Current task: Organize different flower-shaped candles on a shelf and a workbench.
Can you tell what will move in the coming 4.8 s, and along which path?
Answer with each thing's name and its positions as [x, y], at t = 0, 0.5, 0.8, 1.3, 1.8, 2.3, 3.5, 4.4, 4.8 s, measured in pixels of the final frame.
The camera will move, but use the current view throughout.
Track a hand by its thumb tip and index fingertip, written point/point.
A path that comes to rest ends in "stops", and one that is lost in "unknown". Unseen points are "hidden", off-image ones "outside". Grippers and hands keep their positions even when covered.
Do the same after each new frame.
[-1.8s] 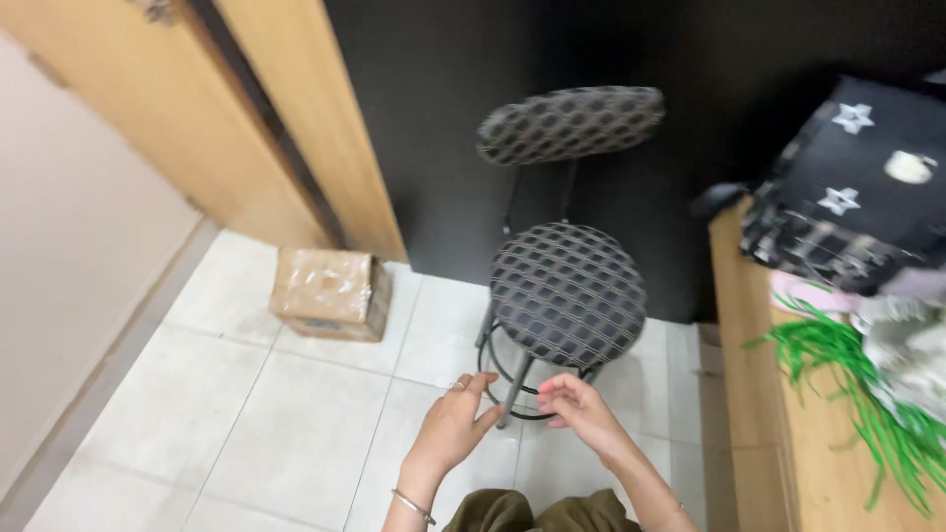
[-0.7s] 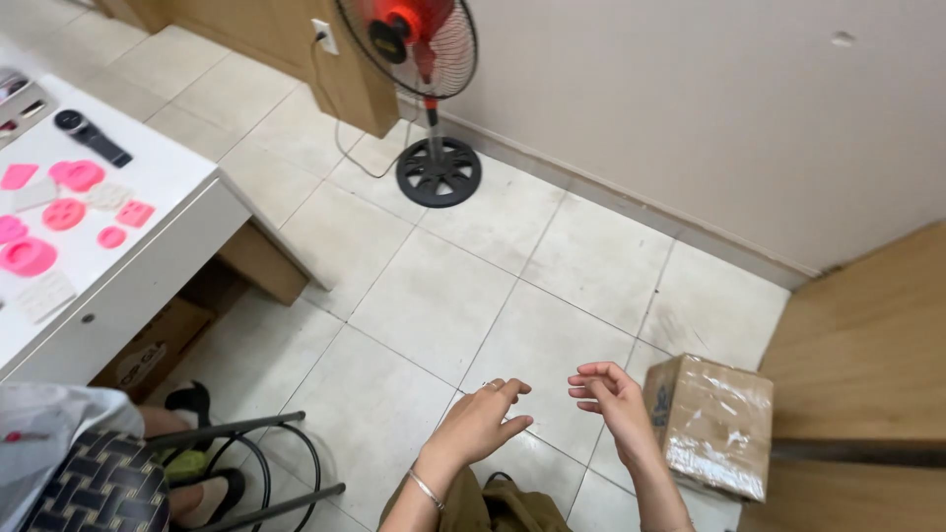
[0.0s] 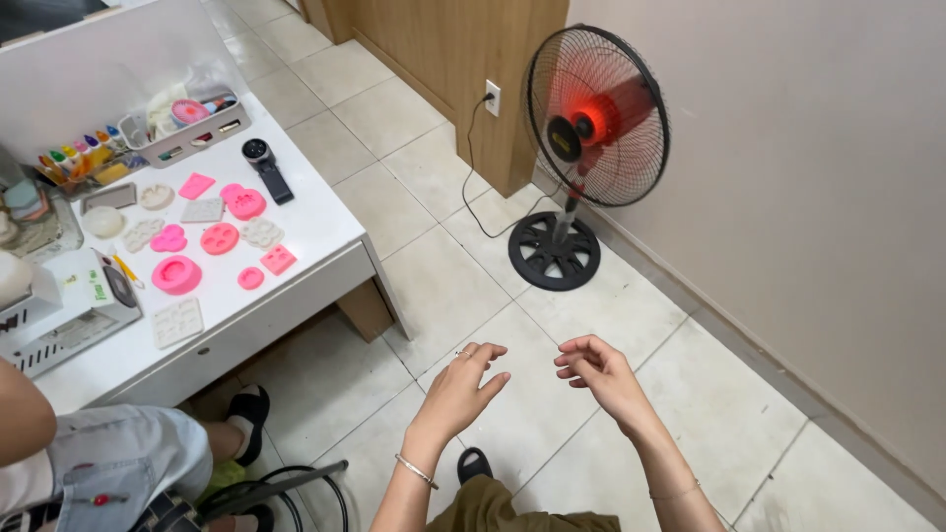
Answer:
left hand: [508, 378]/[502, 356] [478, 221]/[470, 212] [481, 132]/[471, 127] [411, 80]/[405, 80] outside outside outside outside outside
right hand: [574, 357]/[562, 351] [533, 208]/[524, 208] [511, 126]/[502, 128] [450, 79]/[443, 81] [361, 10]/[355, 14] outside outside outside outside

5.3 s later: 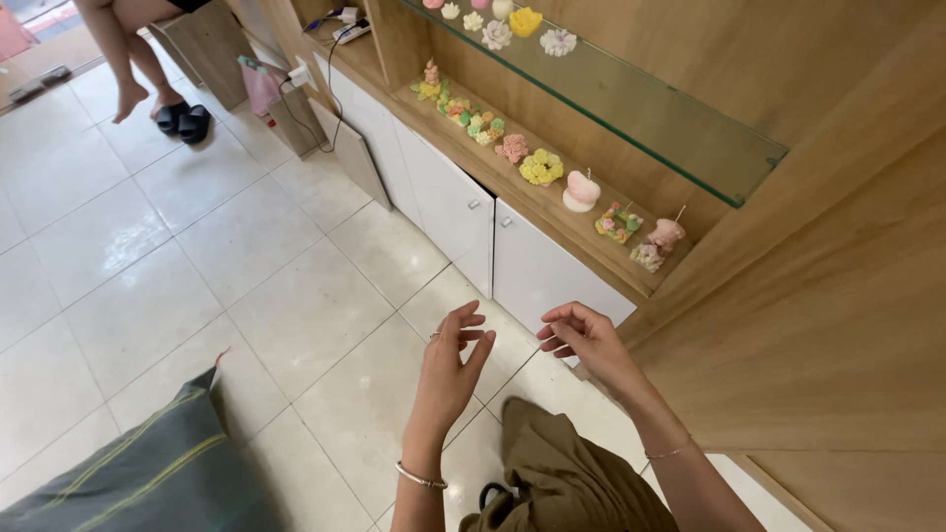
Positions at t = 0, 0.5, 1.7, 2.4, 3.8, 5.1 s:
white and purple daisy candle: [557, 41] [557, 41] [573, 41] [567, 82] outside hidden
left hand: [491, 334]/[476, 304] [489, 140]/[474, 110] [568, 56]/[583, 20] [556, 93]/[595, 60] outside unknown
right hand: [557, 323]/[545, 324] [513, 166]/[502, 168] [546, 125]/[542, 115] [548, 162]/[545, 152] outside unknown

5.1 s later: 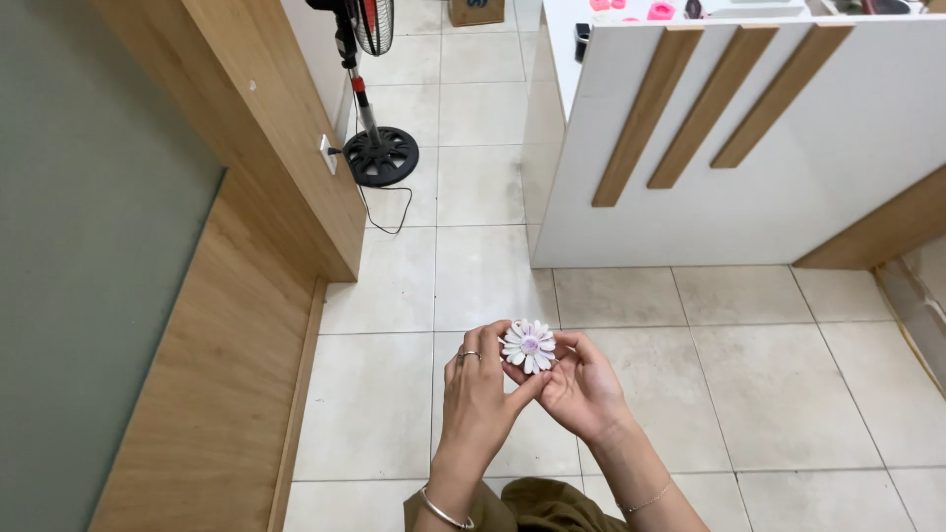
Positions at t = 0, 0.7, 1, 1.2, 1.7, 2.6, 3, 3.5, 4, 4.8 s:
white and purple daisy candle: [528, 346] [449, 92] [445, 43] [451, 2] outside outside outside outside outside outside
left hand: [546, 378]/[506, 325] [455, 110]/[437, 76] [448, 58]/[436, 30] [454, 18]/outside outside outside outside outside outside outside
right hand: [559, 333]/[530, 332] [478, 103]/[459, 102] [471, 60]/[451, 58] [474, 20]/[459, 19] outside outside outside outside outside outside

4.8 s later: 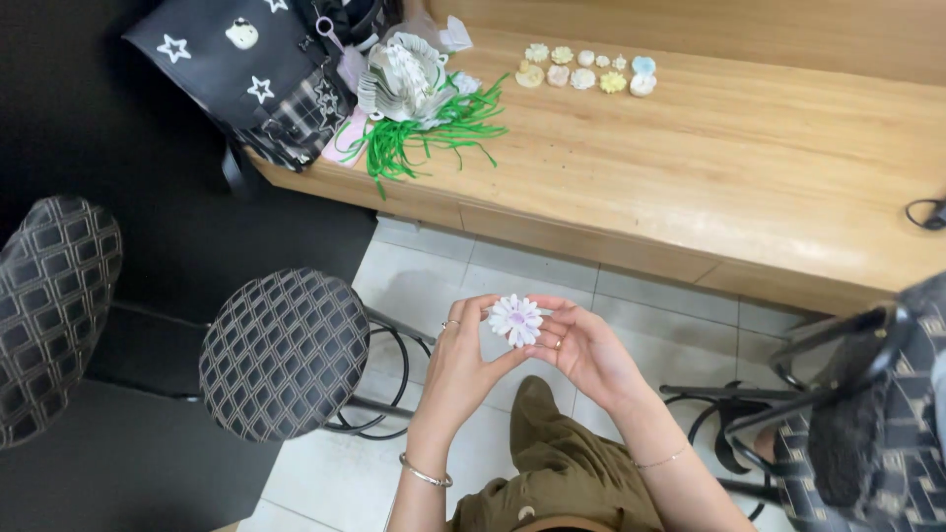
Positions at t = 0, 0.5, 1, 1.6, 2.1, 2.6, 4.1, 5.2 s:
white and purple daisy candle: [516, 319] [549, 183] [540, 114] [514, 87] [527, 103] [528, 107] [521, 96] [521, 96]
left hand: [527, 352]/[494, 298] [562, 201]/[533, 164] [548, 129]/[535, 91] [516, 98]/[513, 71] [528, 114]/[525, 89] [530, 120]/[524, 93] [513, 86]/[507, 75] [413, 290]/[398, 291]
right hand: [559, 311]/[530, 301] [583, 179]/[560, 173] [574, 121]/[559, 118] [549, 99]/[543, 98] [553, 104]/[547, 104] [556, 104]/[552, 104] [565, 87]/[552, 84] [430, 213]/[415, 228]

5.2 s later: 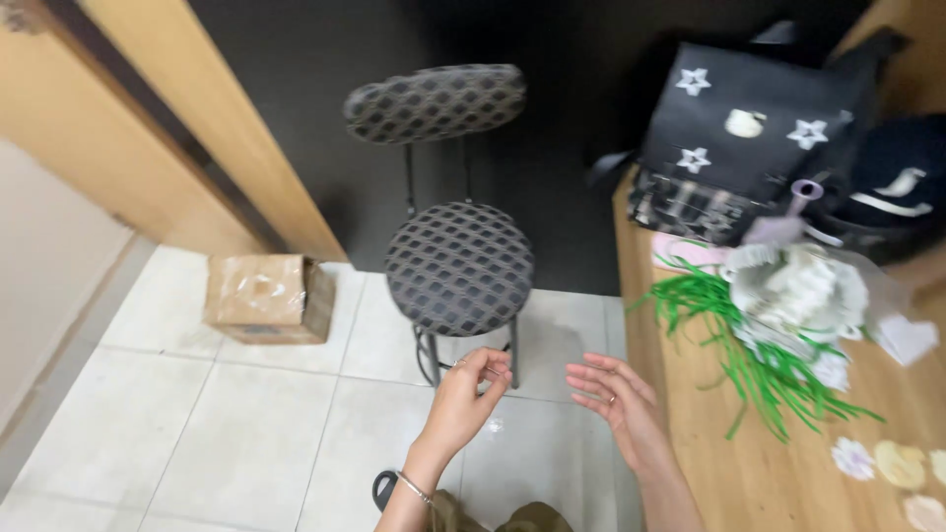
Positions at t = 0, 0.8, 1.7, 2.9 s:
left hand: [509, 376]/[505, 361] [15, 496]/[13, 486] outside unknown
right hand: [607, 372]/[587, 359] [160, 348]/[152, 352] outside unknown

